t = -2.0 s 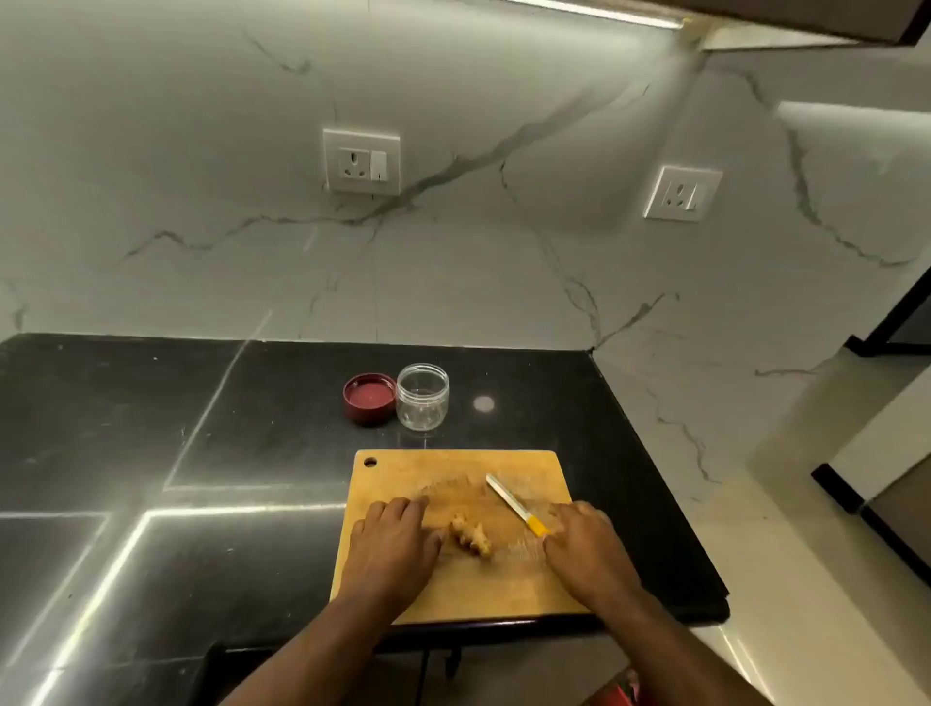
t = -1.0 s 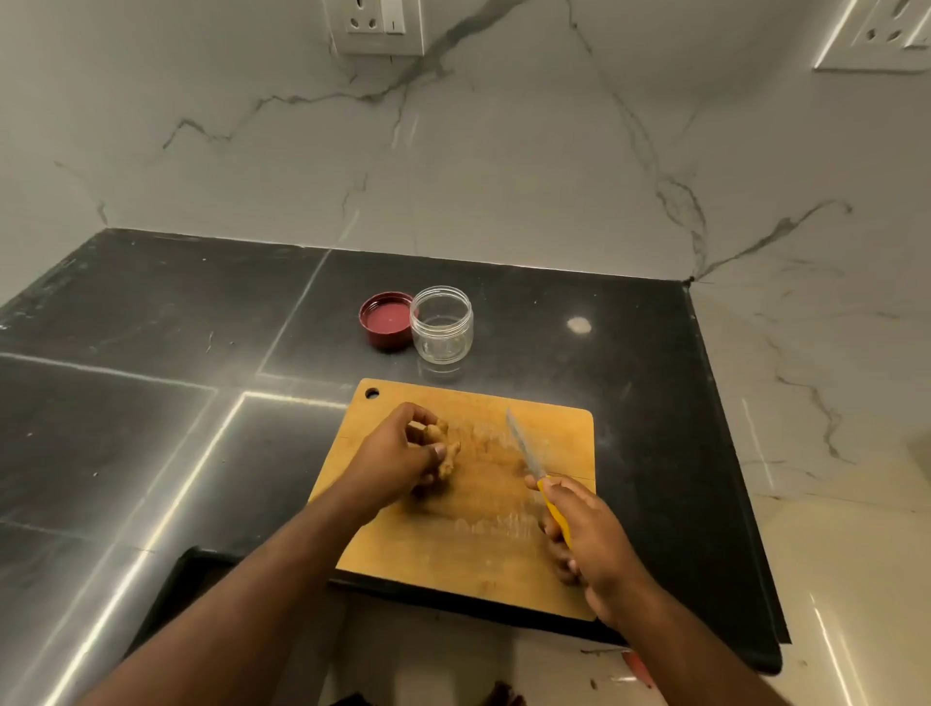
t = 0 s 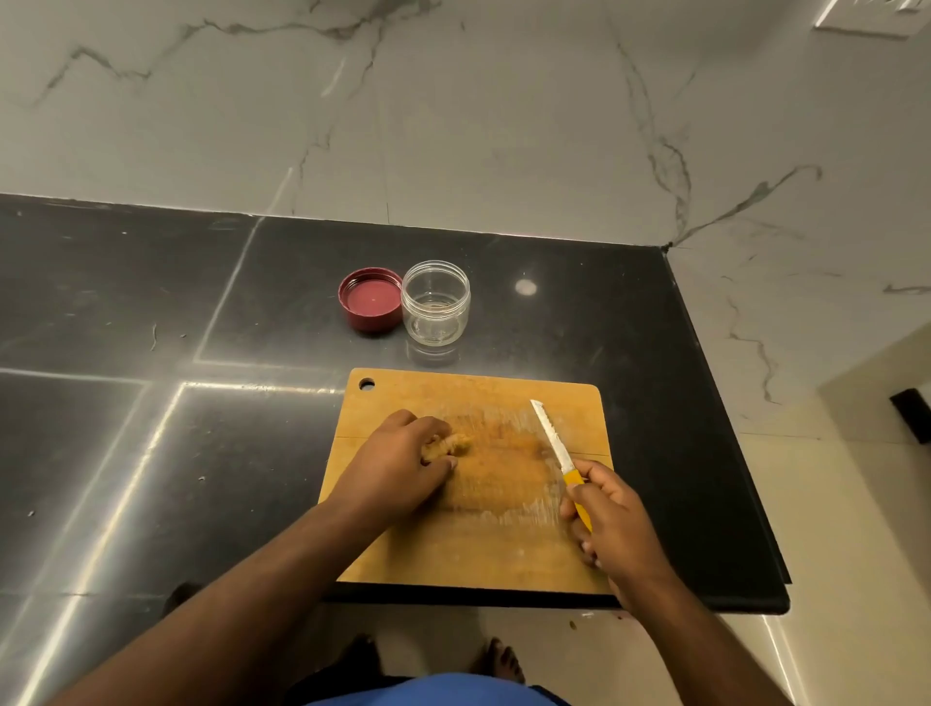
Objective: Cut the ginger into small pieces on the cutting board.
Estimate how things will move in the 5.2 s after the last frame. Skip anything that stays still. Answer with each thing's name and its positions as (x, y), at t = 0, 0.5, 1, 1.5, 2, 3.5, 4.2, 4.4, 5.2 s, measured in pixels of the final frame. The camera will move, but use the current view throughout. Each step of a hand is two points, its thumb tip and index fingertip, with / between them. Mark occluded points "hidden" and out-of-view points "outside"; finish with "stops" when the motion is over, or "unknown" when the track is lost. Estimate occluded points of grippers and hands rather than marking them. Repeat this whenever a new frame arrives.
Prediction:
yellow-handled knife: (564, 463) (518, 485) (486, 474) (488, 477) (482, 469) (496, 487) (476, 472) (472, 467) (495, 463)
right hand: (571, 487)/(552, 466) (521, 513)/(519, 455) (491, 522)/(489, 459) (497, 520)/(492, 455) (492, 527)/(489, 460) (506, 527)/(498, 463) (487, 529)/(480, 460) (487, 521)/(477, 457) (505, 511)/(498, 446)

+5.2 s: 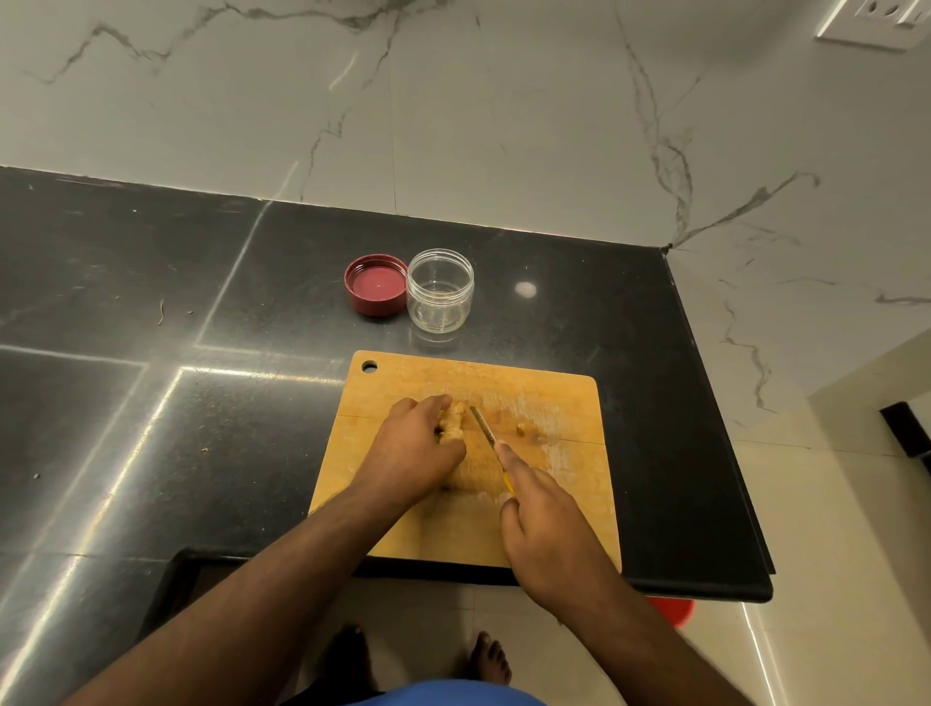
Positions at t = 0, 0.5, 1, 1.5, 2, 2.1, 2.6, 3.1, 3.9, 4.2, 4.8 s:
yellow-handled knife: (493, 443) (481, 427) (511, 450) (495, 445) (479, 428) (480, 429) (523, 431) (541, 451) (515, 461) (502, 441) (477, 422)
small ginger piece: (522, 431) (522, 431) (522, 431) (522, 431) (522, 431) (522, 431) (536, 417) (548, 405) (542, 396) stops
small ginger piece: hidden hidden hidden hidden hidden hidden (506, 408) (525, 395) stops
left hand: (458, 434)/(447, 384) (459, 431)/(452, 384) (437, 429)/(450, 398) (465, 422)/(459, 403) (463, 419)/(462, 404) (462, 419)/(461, 402) (461, 420)/(456, 401) (458, 422)/(457, 402) (458, 423)/(440, 379) (453, 430)/(448, 378) (453, 429)/(449, 379)
right hand: (501, 488)/(497, 427) (492, 477)/(488, 417) (514, 486)/(511, 429) (504, 483)/(496, 425) (501, 474)/(486, 420) (500, 475)/(486, 420) (538, 483)/(531, 422) (559, 484)/(537, 435) (529, 487)/(513, 439) (509, 467)/(501, 417) (486, 444)/(480, 397)

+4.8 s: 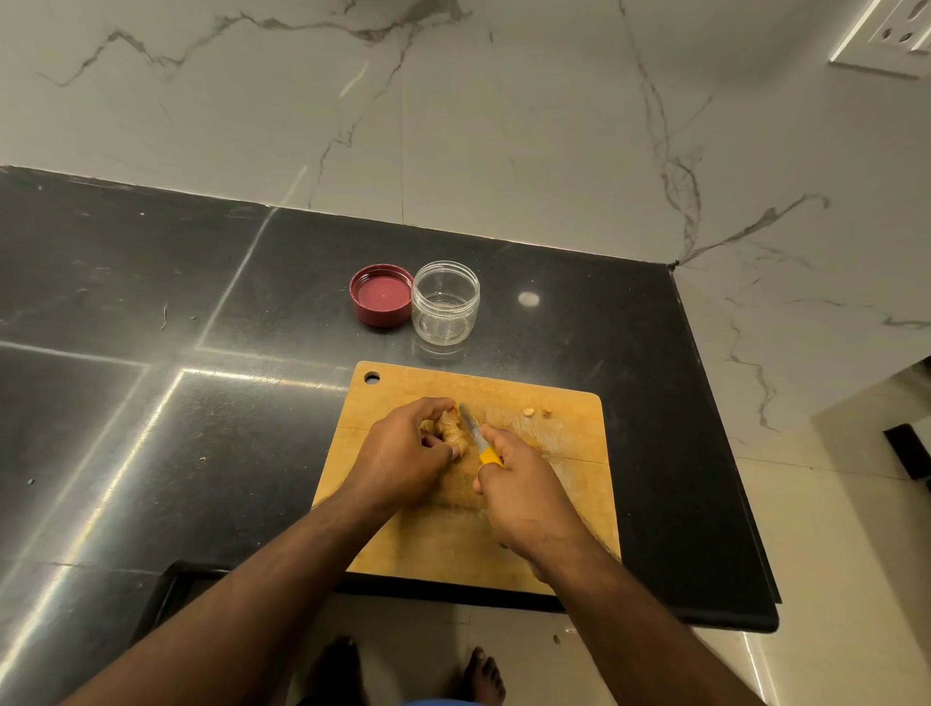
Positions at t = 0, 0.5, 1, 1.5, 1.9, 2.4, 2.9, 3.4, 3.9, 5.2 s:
yellow-handled knife: (480, 440) (477, 440) (477, 446) (483, 458) (521, 436) (515, 445) (539, 474) (545, 463) (528, 433) (506, 466)
small ginger piece: hidden hidden hidden hidden (496, 437) (539, 363) stops
left hand: (455, 445)/(452, 393) (454, 446)/(450, 393) (454, 445)/(449, 394) (455, 441)/(448, 393) (454, 441)/(446, 391) (456, 439)/(446, 390) (456, 440)/(448, 391) (456, 441)/(448, 390) (458, 439)/(449, 392) (471, 456)/(460, 403)
right hand: (489, 463)/(484, 413) (490, 465)/(478, 415) (488, 466)/(472, 422) (504, 481)/(480, 433) (541, 480)/(522, 426) (537, 471)/(511, 425) (566, 492)/(534, 454) (565, 485)/(535, 447) (542, 457)/(522, 416) (514, 494)/(506, 442)

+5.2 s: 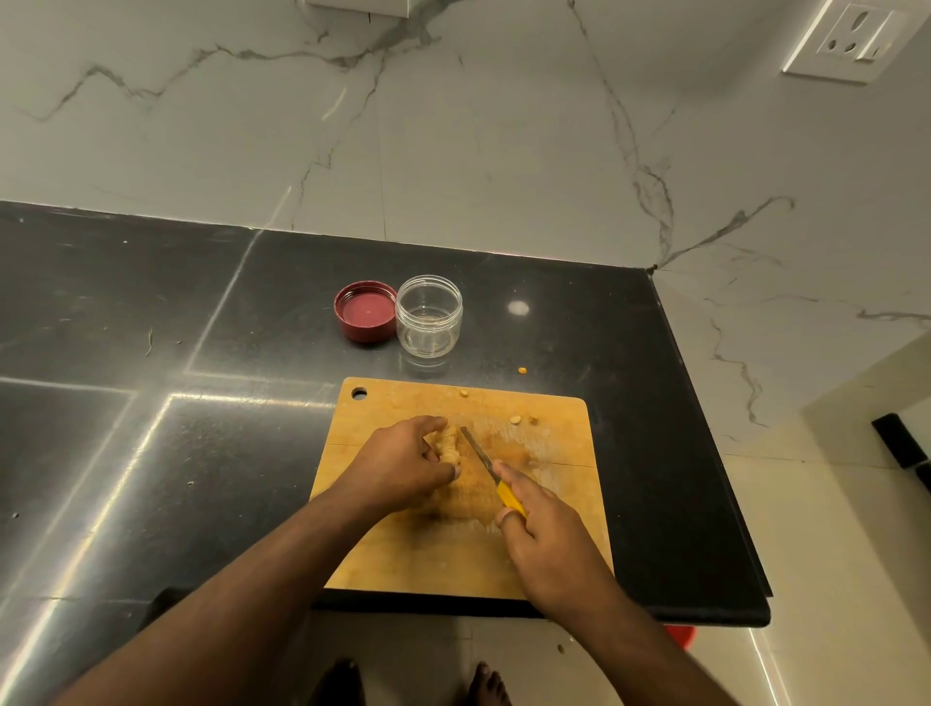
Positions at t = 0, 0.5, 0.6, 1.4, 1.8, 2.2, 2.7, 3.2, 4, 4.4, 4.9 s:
yellow-handled knife: (493, 475) (484, 489) (482, 492) (510, 488) (512, 489) (500, 479) (474, 468) (473, 467) (536, 414) (499, 478) (482, 465)
knobby ginger root: (445, 447) (445, 448) (445, 449) (461, 457) (461, 458) (450, 449) stops
left hand: (459, 466)/(447, 414) (461, 470)/(444, 414) (462, 471)/(445, 415) (454, 458)/(458, 430) (458, 462)/(460, 428) (454, 448)/(456, 426) (453, 444)/(446, 419) stops
right hand: (502, 501)/(492, 451) (493, 516)/(484, 463) (491, 519)/(482, 467) (517, 513)/(509, 461) (522, 514)/(512, 461) (510, 519)/(501, 459) (495, 536)/(481, 468) (492, 536)/(482, 463) (546, 464)/(538, 407) (511, 508)/(499, 455) (493, 517)/(489, 460)

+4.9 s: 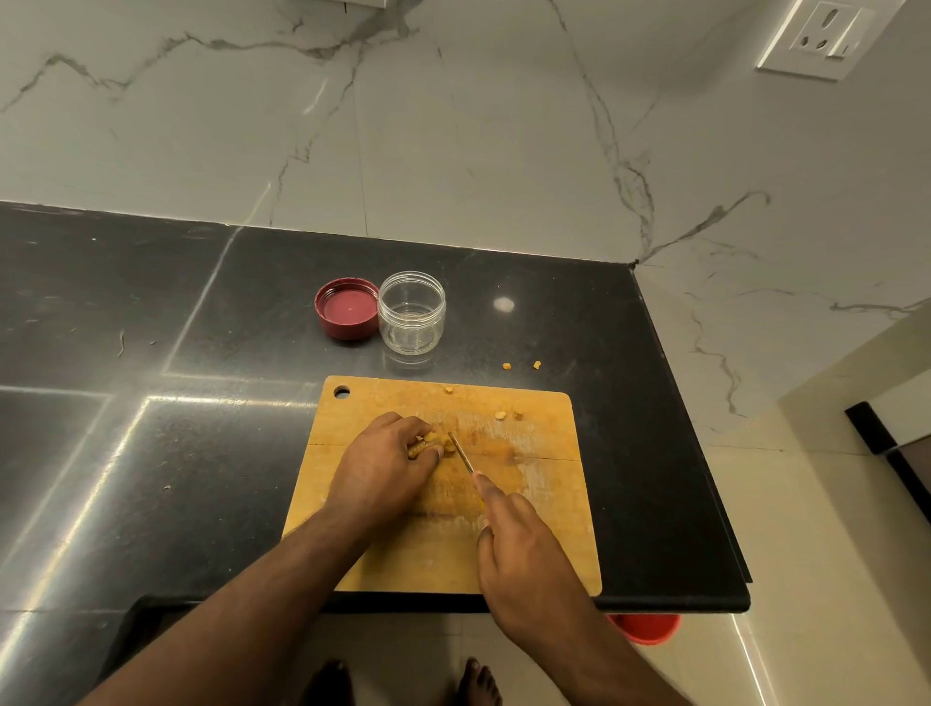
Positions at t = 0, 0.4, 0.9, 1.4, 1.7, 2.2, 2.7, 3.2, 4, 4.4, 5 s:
yellow-handled knife: (467, 461) (466, 463) (489, 458) (511, 472) (554, 450) (536, 468) (522, 473) (491, 466) (477, 438) (465, 422) (483, 457)
knobby ginger root: (433, 443) (433, 442) (433, 442) (430, 440) (425, 436) (433, 439) (437, 428) (437, 426) stops
left hand: (440, 438)/(429, 417) (440, 437)/(427, 415) (438, 441)/(425, 415) (439, 438)/(431, 422) (433, 429)/(432, 414) (427, 432)/(419, 396) (450, 445)/(425, 398) (450, 441)/(435, 397) (436, 435)/(443, 391) (437, 432)/(440, 390) (449, 420)/(440, 395)
right hand: (478, 513)/(473, 456) (479, 518)/(470, 460) (506, 507)/(495, 453) (528, 502)/(516, 453) (565, 476)/(553, 433) (552, 497)/(533, 453) (537, 504)/(519, 457) (502, 490)/(494, 440) (491, 466)/(477, 419) (486, 464)/(471, 419) (493, 484)/(485, 435)

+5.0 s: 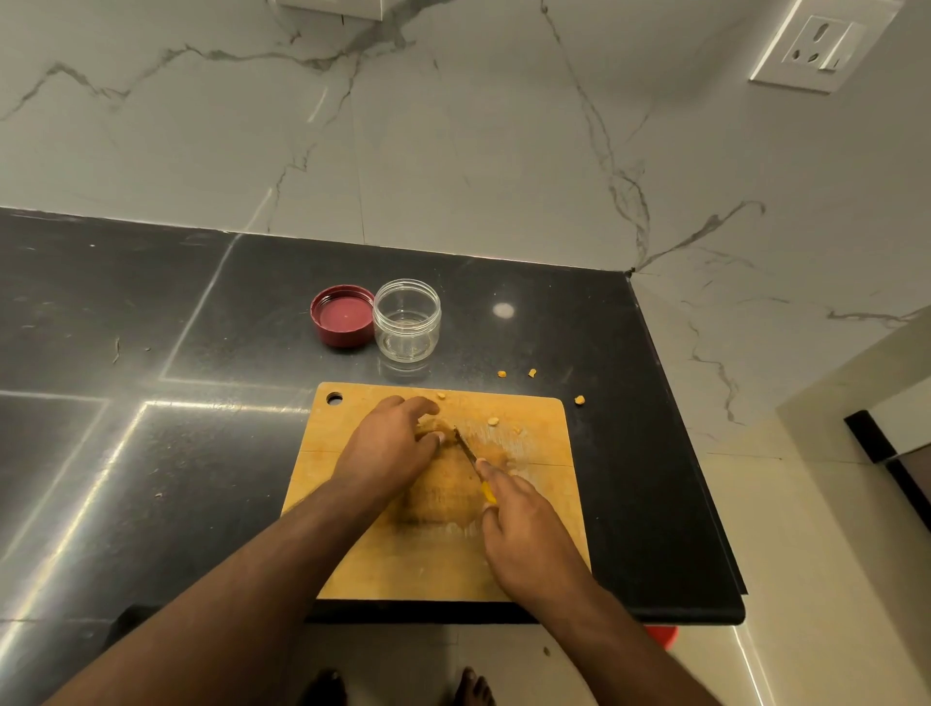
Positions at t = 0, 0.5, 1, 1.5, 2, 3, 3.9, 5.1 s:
yellow-handled knife: (476, 466) (472, 455) (459, 442) (501, 442) (524, 461) (553, 469) (471, 482) (453, 463)
knobby ginger root: (435, 428) (436, 424) (434, 422) (431, 423) (433, 424) (426, 436) (419, 451) (424, 444)
small ginger piece: (493, 421) (493, 421) (493, 421) (494, 419) (494, 418) (538, 383) stops
left hand: (442, 428)/(434, 403) (439, 418)/(432, 399) (440, 418)/(433, 401) (439, 417)/(430, 401) (440, 422)/(433, 398) (427, 451)/(423, 404) (413, 463)/(422, 415) (422, 439)/(421, 416)
right hand: (486, 493)/(478, 444) (479, 488)/(475, 436) (467, 492)/(463, 436) (505, 497)/(507, 440) (535, 493)/(517, 447) (559, 501)/(549, 454) (478, 513)/(474, 461) (464, 503)/(453, 448)

